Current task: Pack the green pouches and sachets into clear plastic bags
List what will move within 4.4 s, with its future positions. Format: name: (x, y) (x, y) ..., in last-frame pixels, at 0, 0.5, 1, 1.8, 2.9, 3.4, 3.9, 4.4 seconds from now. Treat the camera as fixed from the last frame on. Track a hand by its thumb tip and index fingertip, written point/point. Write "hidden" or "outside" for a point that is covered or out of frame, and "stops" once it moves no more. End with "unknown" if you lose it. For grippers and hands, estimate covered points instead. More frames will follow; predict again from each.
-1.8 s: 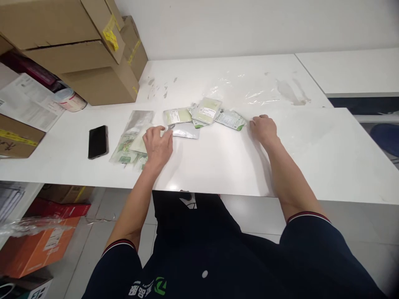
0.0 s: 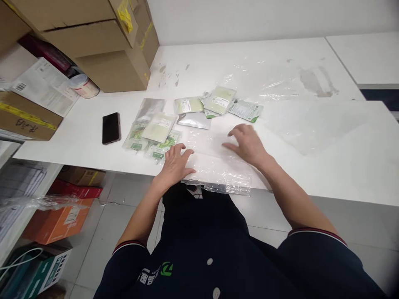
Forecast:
green and white spout pouch: (246, 110) (246, 110) (249, 115) (256, 125) (217, 166) (212, 140) (212, 146) (211, 166)
clear plastic bag: (217, 162) (220, 157) (221, 155) (226, 159) (222, 147) (224, 138) (224, 135) (222, 155)
left hand: (194, 171)/(194, 154) (192, 170)/(203, 168) (191, 172)/(203, 168) (200, 179)/(201, 171) (201, 176)/(204, 174) (200, 128)/(197, 136) (200, 136)/(201, 125) (196, 157)/(206, 160)
right hand: (225, 143)/(228, 137) (233, 121)/(233, 127) unknown

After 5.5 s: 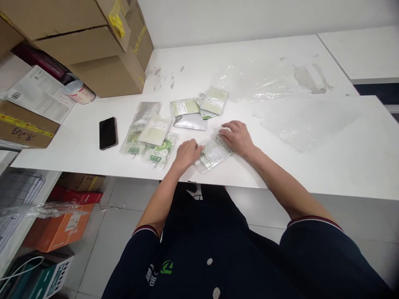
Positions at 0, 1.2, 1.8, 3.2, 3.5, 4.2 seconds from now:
green and white spout pouch: (213, 152) (211, 158) (200, 160) (183, 150) stops
silver-backed green sachet: (190, 123) (190, 123) (190, 123) (184, 121) (186, 120) (173, 101)
clear plastic bag: (215, 150) (212, 153) (200, 161) (183, 152) stops
clear plastic bag: (305, 123) (305, 123) (305, 123) (269, 117) (267, 119) (288, 108)
left hand: (203, 146)/(198, 150) (206, 136)/(208, 127) (190, 142)/(188, 139) (201, 133)/(201, 130) (203, 136)/(205, 133) (143, 110)/(149, 113)
right hand: (223, 135)/(221, 134) (218, 138)/(216, 126) (203, 143)/(204, 142) (301, 126)/(306, 123) (294, 136)/(294, 135) (324, 69)/(327, 64)

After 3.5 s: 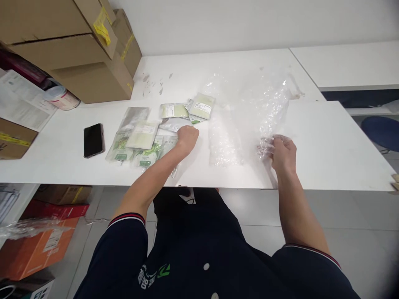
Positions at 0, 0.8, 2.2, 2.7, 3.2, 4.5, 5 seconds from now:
silver-backed green sachet: (174, 125) (159, 108) (215, 161) (217, 168) (213, 156) (217, 155) (210, 147)
clear plastic bag: (249, 123) (264, 113) (226, 150) (227, 146) (224, 142) (220, 154) (214, 145)
left hand: (191, 140)/(194, 138) (128, 118)/(135, 120) (205, 189)/(208, 185) (202, 185)/(207, 183) (198, 152)/(199, 151) (206, 162)/(201, 157) (195, 158)/(197, 147)
right hand: (274, 138)/(273, 137) (290, 80)/(292, 76) (232, 159)/(231, 154) (231, 174)/(232, 167) (230, 151)/(226, 152) (236, 153)/(230, 152) (217, 137)/(218, 127)

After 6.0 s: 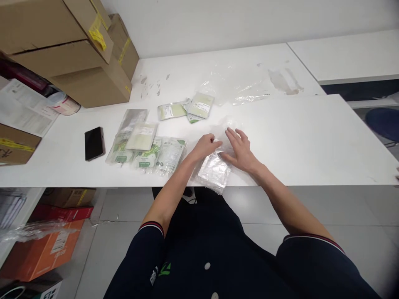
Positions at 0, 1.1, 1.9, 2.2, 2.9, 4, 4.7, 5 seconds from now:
silver-backed green sachet: (214, 170) (165, 138) (165, 120) (165, 113) stops
pale green labelled sachet: (200, 105) (202, 101) (250, 124) (259, 122) (259, 122) (259, 122) (327, 133) (297, 135)
pale green labelled sachet: (172, 110) (172, 108) (208, 134) (216, 134) stops
green and white spout pouch: (191, 112) (190, 110) (235, 124) (242, 135) (242, 135) (244, 132) (249, 133) (249, 133)
clear plastic bag: (218, 159) (165, 138) (165, 120) (165, 113) stops
clear plastic bag: (226, 83) (226, 83) (226, 83) (226, 83) (201, 90) (204, 144) stops
left hand: (224, 142)/(211, 144) (164, 129)/(156, 122) unknown
right hand: (222, 153)/(224, 132) (184, 114)/(185, 105) (217, 145)/(213, 132) (217, 108)/(223, 97) (228, 99)/(227, 103) (240, 131)/(252, 120) (300, 137)/(306, 131) (299, 150)/(301, 144)

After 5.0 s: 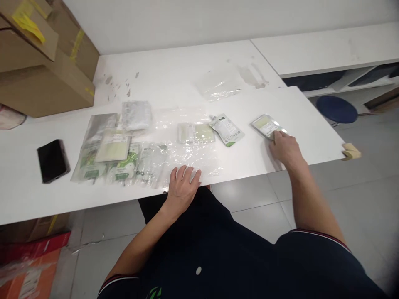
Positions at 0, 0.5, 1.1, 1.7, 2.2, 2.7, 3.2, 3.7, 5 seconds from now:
pale green labelled sachet: (268, 127) (182, 149) (175, 173) (177, 156) (175, 155) (179, 171) (181, 143) (182, 143) (180, 155)
clear plastic bag: (186, 145) (183, 147) (184, 149) (181, 143) (183, 144) (184, 156) (184, 142) (185, 142) (179, 146)
left hand: (196, 181)/(200, 172) (167, 182)/(173, 177) (165, 181)/(171, 178) (167, 151)/(164, 147) (164, 145)/(160, 138) (163, 172)/(172, 165) (158, 146)/(153, 140) (171, 138)/(165, 137) (172, 139)/(169, 130)
right hand: (272, 140)/(273, 134) (209, 161)/(197, 147) (192, 187)/(183, 173) (199, 142)/(191, 143) (194, 158)/(182, 151) (205, 167)/(189, 162) (208, 127)/(209, 132) (203, 129)/(205, 130) (185, 138)/(182, 123)

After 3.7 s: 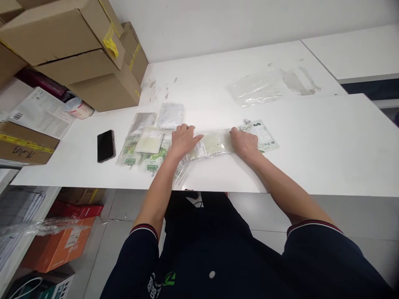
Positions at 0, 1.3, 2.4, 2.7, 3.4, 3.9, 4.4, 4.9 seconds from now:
pale green labelled sachet: (209, 145) (207, 155) (197, 132) (196, 132) (195, 130) stops
pale green labelled sachet: (224, 139) (224, 139) (224, 139) (224, 139) (224, 139) (224, 139) (219, 141) (254, 119)
clear plastic bag: (211, 145) (207, 147) (197, 132) (196, 132) (195, 130) stops
clear plastic bag: (256, 89) (256, 89) (256, 89) (252, 88) (216, 119) (205, 145) (202, 153) (200, 158)
left hand: (199, 138)/(193, 137) (201, 140)/(200, 131) (188, 129)/(193, 127) (190, 135)/(195, 132) (195, 127)/(178, 108) (177, 118)/(173, 119) (203, 186)/(203, 165) (188, 171)/(195, 168)
right hand: (232, 134)/(233, 134) (214, 140)/(212, 125) (246, 103)/(245, 105) (234, 98)/(240, 94) (244, 105)/(242, 113) (220, 149)/(222, 141) (229, 148)/(226, 143) (253, 125)/(250, 125)

